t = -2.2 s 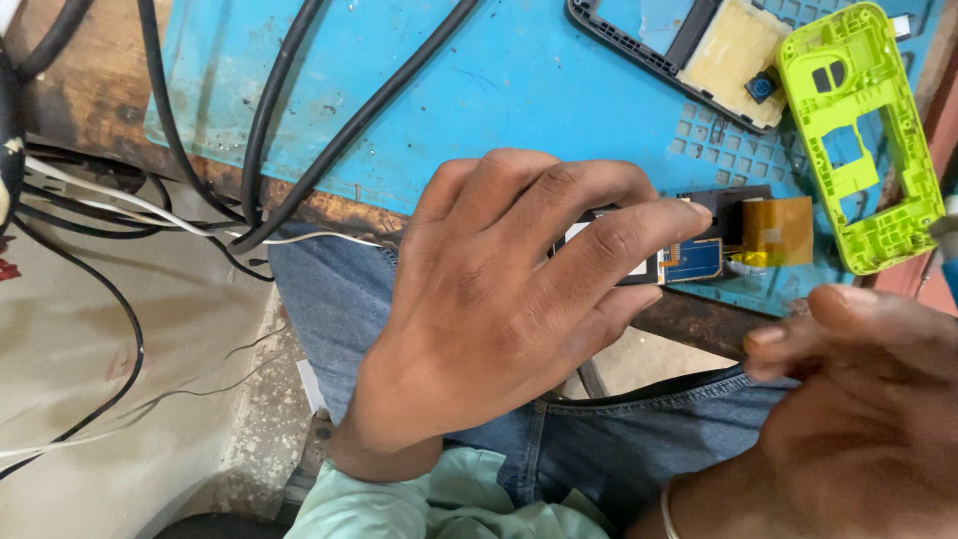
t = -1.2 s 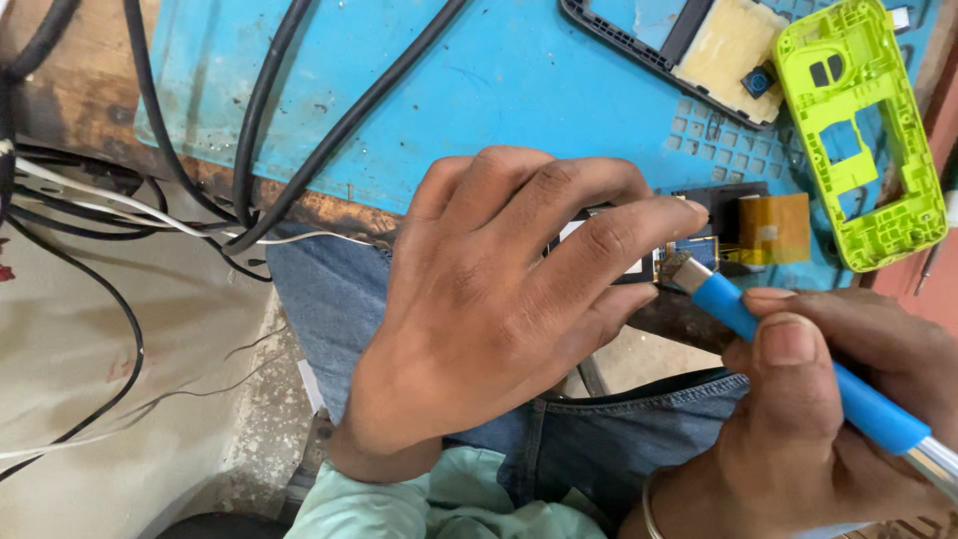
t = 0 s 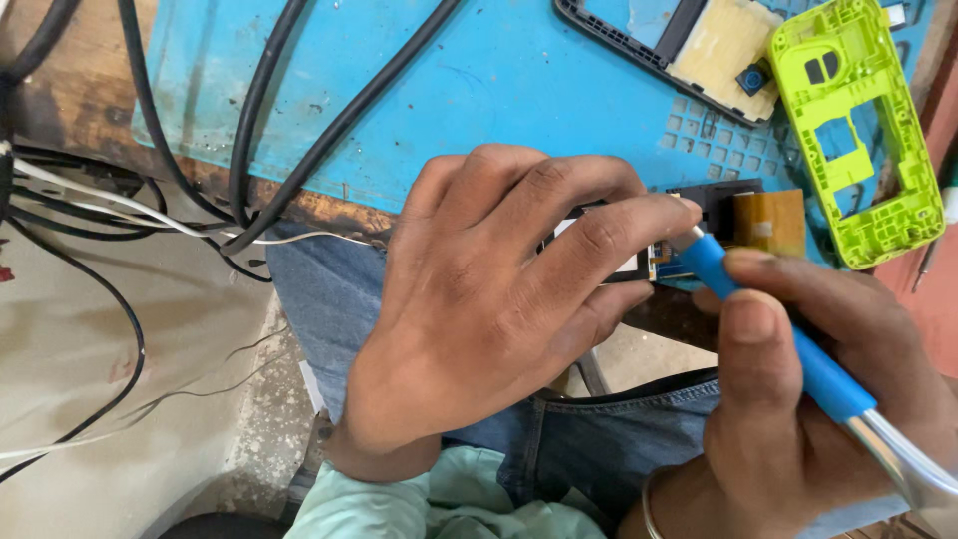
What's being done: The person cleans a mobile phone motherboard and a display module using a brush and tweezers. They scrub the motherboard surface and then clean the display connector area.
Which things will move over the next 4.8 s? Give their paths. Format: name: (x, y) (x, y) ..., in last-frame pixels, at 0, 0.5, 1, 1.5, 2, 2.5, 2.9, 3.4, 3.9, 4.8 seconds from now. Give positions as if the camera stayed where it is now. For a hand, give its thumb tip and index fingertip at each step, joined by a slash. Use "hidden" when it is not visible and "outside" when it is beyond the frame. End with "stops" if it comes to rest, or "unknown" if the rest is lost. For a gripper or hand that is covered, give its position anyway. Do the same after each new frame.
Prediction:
blue-handled double-ended cleaning brush: (781, 329) (782, 326) (795, 345) (851, 375) (756, 343) (760, 360) (743, 324) (745, 321) (747, 336) (745, 339)
right hand: (767, 319)/(769, 304) (769, 310)/(769, 295) (775, 323)/(776, 297) (751, 333)/(783, 296) (714, 320)/(756, 286) (713, 330)/(751, 284) (707, 322)/(747, 282) (718, 322)/(754, 280) (721, 325)/(752, 287) (713, 329)/(751, 276)

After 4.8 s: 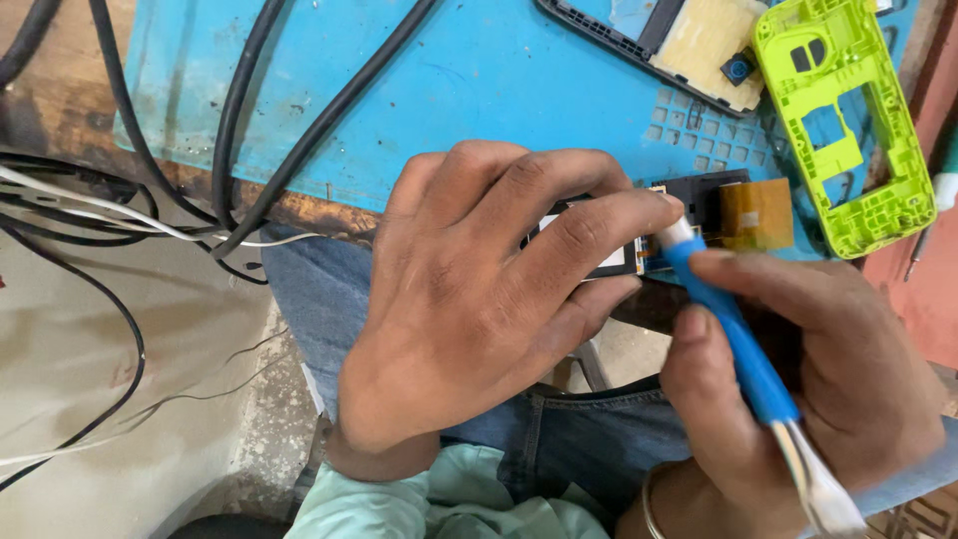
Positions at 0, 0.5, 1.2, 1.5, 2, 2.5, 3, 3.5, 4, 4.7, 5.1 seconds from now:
blue-handled double-ended cleaning brush: (735, 332) (739, 331) (739, 345) (737, 342) (746, 358) (750, 375) (753, 379) (755, 376) (782, 390) (813, 419) (775, 397)
right hand: (704, 323)/(740, 269) (700, 319)/(736, 263) (692, 302)/(724, 259) (699, 314)/(732, 266) (706, 317)/(737, 271) (708, 321)/(736, 278) (700, 331)/(726, 285) (709, 332)/(735, 284) (741, 354)/(762, 309) (774, 385)/(779, 349) (791, 353)/(805, 322)

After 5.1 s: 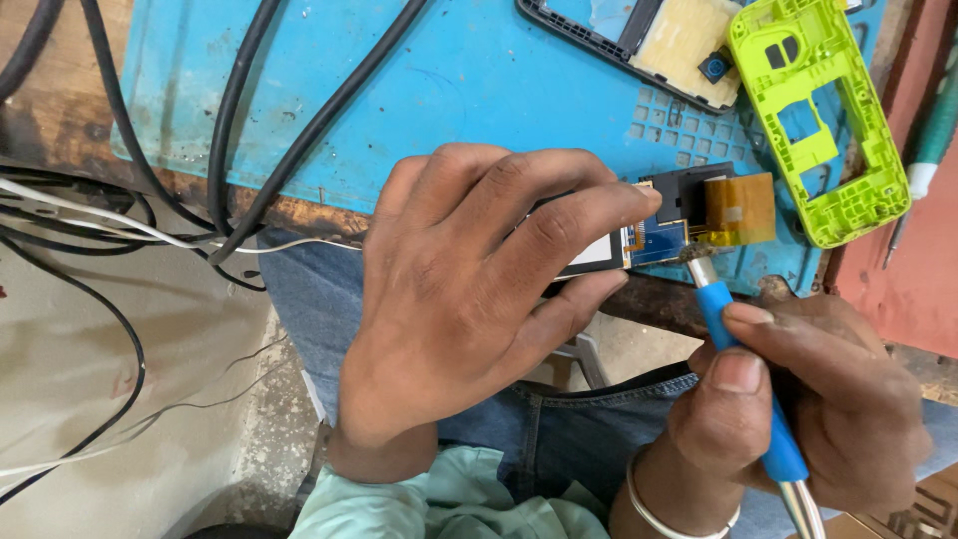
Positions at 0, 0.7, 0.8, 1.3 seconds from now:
blue-handled double-ended cleaning brush: (753, 383) (729, 357) (719, 320) (778, 350)
right hand: (766, 340)/(780, 310) (695, 306)/(743, 278) (697, 302)/(740, 277) (697, 308)/(747, 280)

